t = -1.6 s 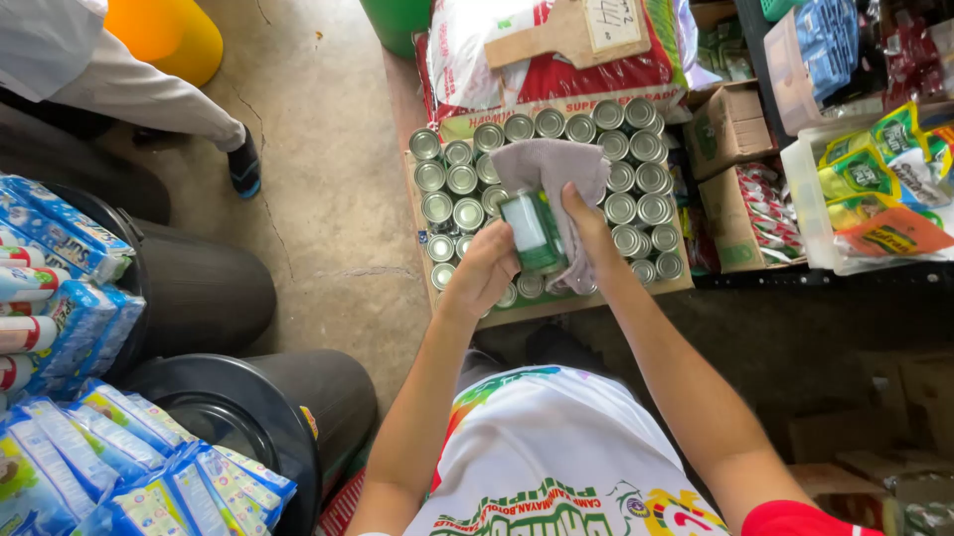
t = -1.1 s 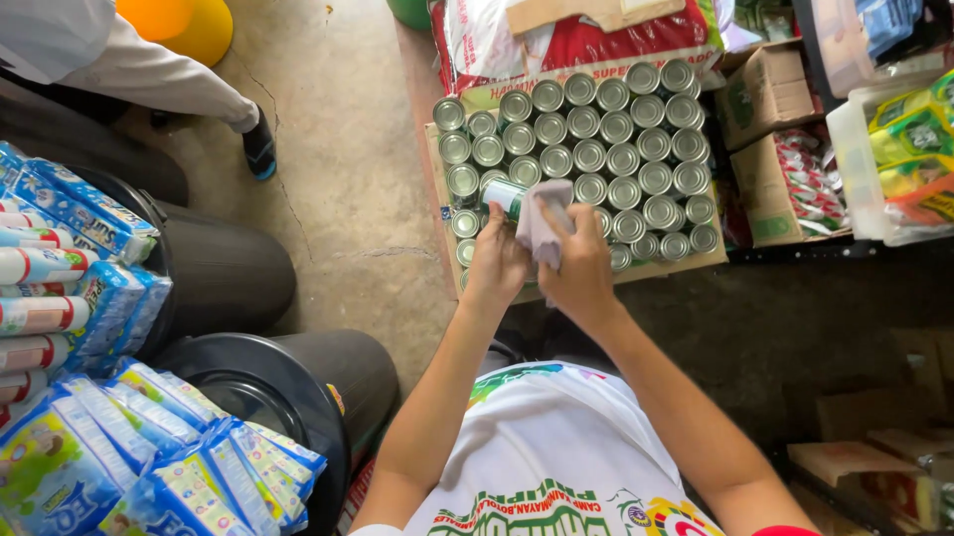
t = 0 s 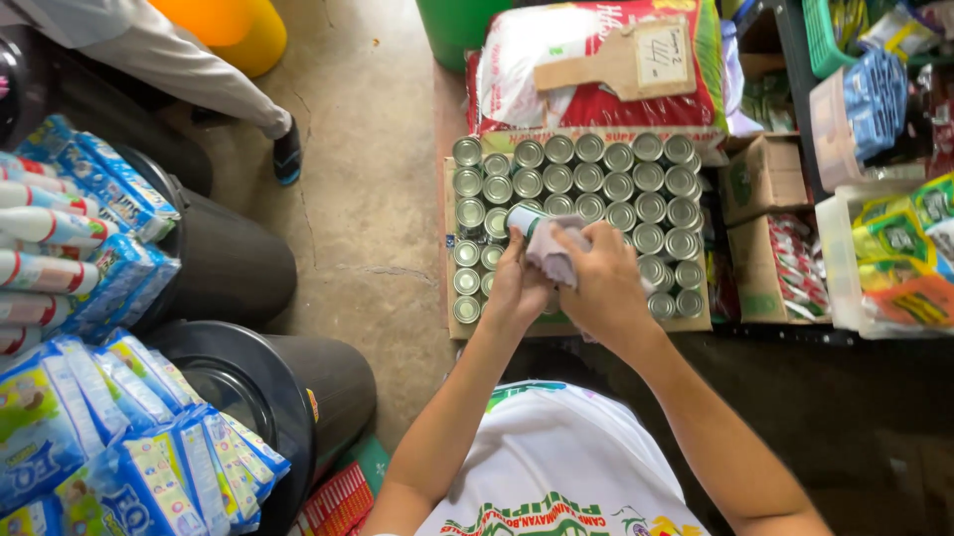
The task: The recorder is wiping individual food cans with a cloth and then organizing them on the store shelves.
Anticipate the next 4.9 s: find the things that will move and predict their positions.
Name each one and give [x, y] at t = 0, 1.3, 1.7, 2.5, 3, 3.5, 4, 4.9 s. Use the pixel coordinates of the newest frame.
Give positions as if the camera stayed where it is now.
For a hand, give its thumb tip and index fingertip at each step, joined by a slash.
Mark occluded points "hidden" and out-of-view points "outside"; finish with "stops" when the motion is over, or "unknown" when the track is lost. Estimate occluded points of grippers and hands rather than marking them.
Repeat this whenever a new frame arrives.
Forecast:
pale lilac cloth: [560, 250] [539, 265] [450, 258] [382, 256] [560, 177] [609, 208] [583, 291] hidden
green KIM food can: [529, 225] [513, 267] [487, 288] [469, 298] [515, 279] [510, 318] [427, 447] outside
left hand: [511, 228]/[548, 223] [486, 250]/[519, 241] [464, 261]/[493, 257] [473, 287]/[476, 266] [514, 273]/[517, 247] [503, 315]/[500, 283] [395, 466]/[406, 414] outside
right hand: [564, 273]/[554, 229] [549, 267]/[533, 251] [479, 264]/[499, 213] [441, 265]/[435, 241] [548, 188]/[564, 171] [566, 248]/[562, 219] [452, 462]/[423, 435] outside

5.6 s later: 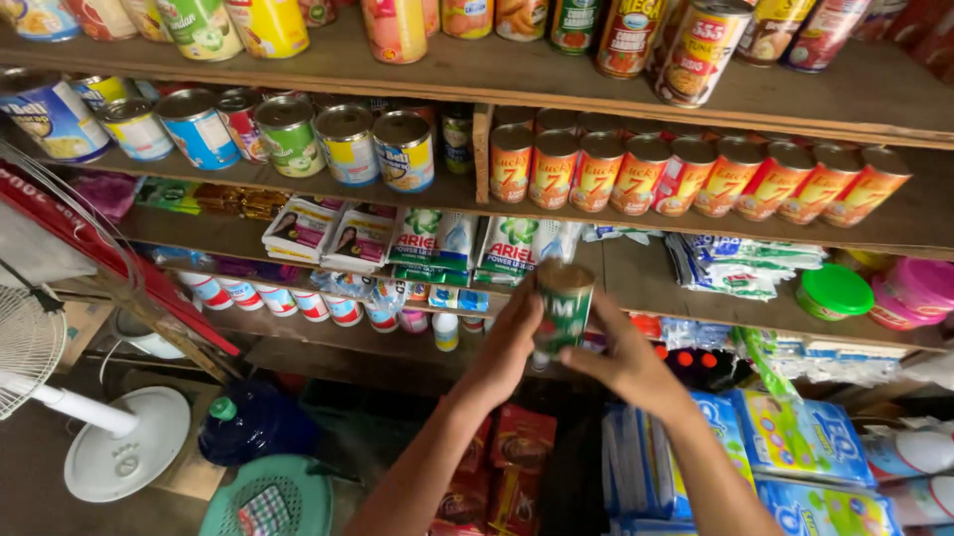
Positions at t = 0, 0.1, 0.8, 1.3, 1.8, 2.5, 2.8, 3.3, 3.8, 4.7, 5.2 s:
green KIM food can: [562, 308] [561, 253] [546, 67] outside outside outside hidden hidden hidden hidden hidden
left hand: [533, 298]/[547, 264] [530, 238]/[557, 220] [543, 68]/[560, 55] outside outside outside [504, 294]/[505, 265] outside/[519, 525] outside outside outside
right hand: [560, 357]/[563, 295] [556, 308]/[561, 243] [534, 133]/[583, 54] outside outside outside [567, 386]/[578, 356] outside outside outside outside

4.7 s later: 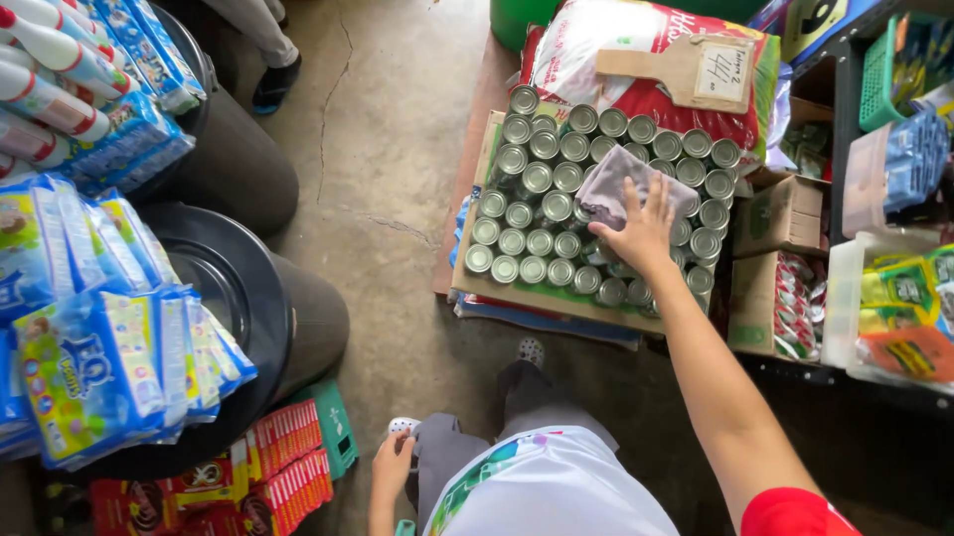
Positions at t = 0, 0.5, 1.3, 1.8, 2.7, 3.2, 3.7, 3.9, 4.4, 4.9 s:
pale lilac cloth: [634, 191] [677, 154] [789, 290] [727, 165] [649, 174] [580, 243] [566, 251] [614, 193] [627, 190] [595, 241]
green KIM food can: hidden hidden [605, 259] [593, 245] [565, 211] [557, 185] [557, 207] [553, 248] [575, 263] [546, 212]
left hand: [411, 439]/[404, 431] [531, 328]/[526, 317] [621, 274]/[602, 235] [583, 201]/[598, 177] [547, 172]/[565, 152] [538, 197]/[556, 176] [521, 224]/[538, 206] [550, 236]/[564, 226] [587, 242]/[598, 236] [517, 188]/[569, 197]
right hand: [591, 228]/[629, 176] [652, 167]/[651, 157] [789, 317]/[753, 297] [613, 237]/[626, 179] [591, 215]/[613, 161] [546, 265]/[545, 233] [532, 284]/[539, 249] [589, 228]/[584, 212] [631, 188]/[628, 176] [574, 271]/[576, 232]

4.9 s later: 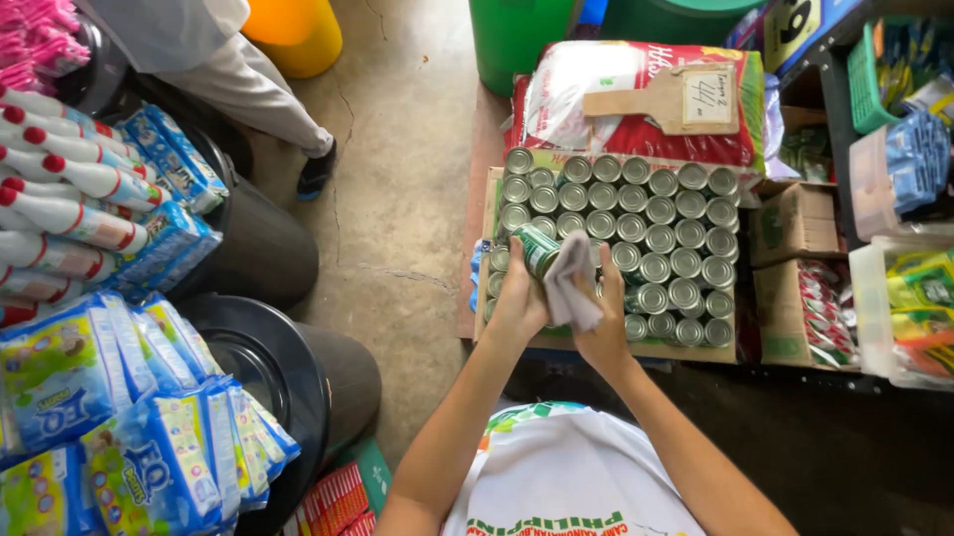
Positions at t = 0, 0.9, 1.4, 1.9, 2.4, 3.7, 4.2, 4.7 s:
pale lilac cloth: [574, 283] [569, 289] [599, 273] [654, 276] [652, 250] [669, 243] [669, 243] hidden
green KIM food can: [538, 253] [551, 238] [568, 230] [584, 239] [571, 267] [412, 447] outside outside
left hand: [509, 236]/[558, 237] [525, 234]/[581, 236] [539, 230]/[587, 228] [549, 230]/[584, 218] [544, 247]/[570, 240] [408, 464]/[364, 434] outside outside
right hand: [572, 304]/[566, 270] [575, 317]/[562, 283] [589, 298]/[587, 261] [686, 266]/[672, 248] [622, 277]/[620, 272] [456, 474]/[417, 423] outside outside

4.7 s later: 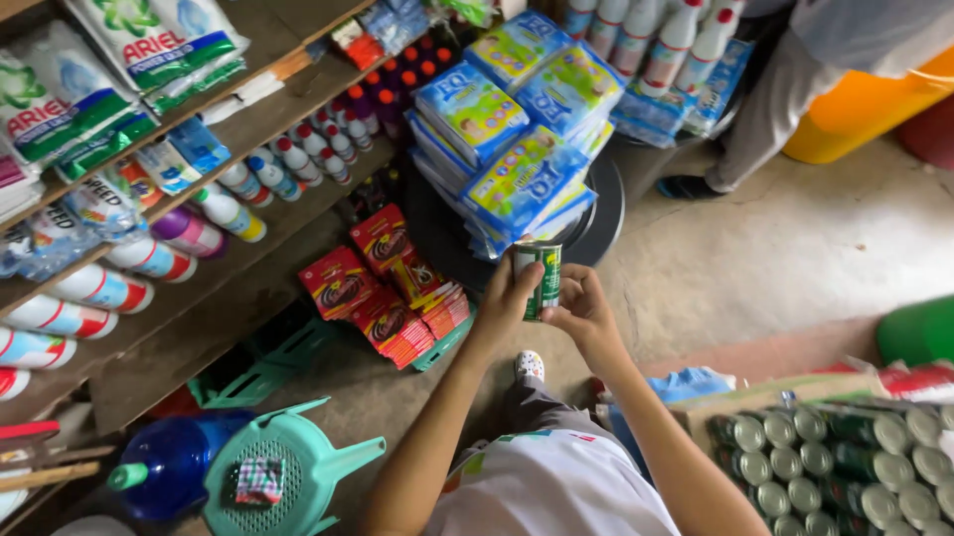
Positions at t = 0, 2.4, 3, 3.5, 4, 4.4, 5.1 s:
left hand: [534, 265]/[532, 243] outside outside outside outside outside outside

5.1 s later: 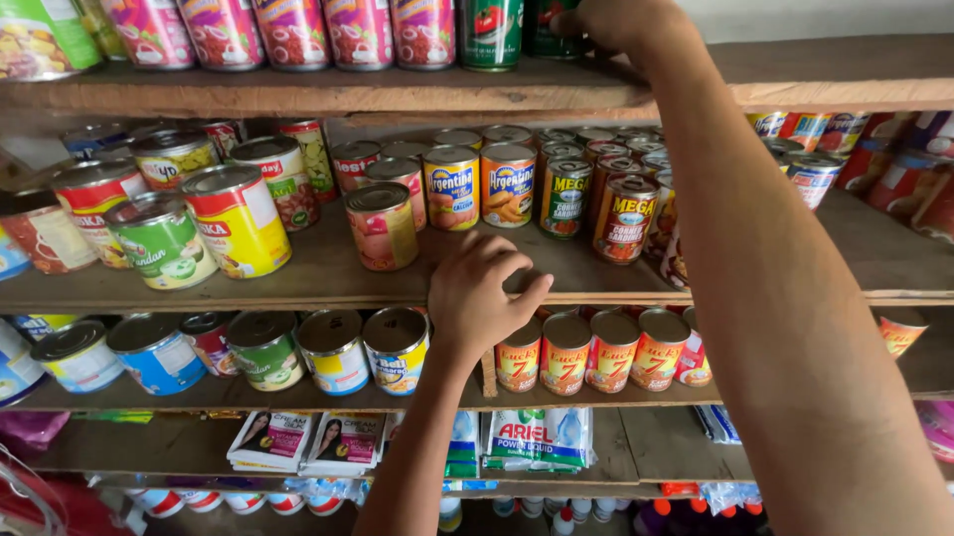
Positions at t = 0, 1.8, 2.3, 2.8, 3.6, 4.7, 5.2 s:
right hand: [555, 26]/[573, 36] outside outside unknown

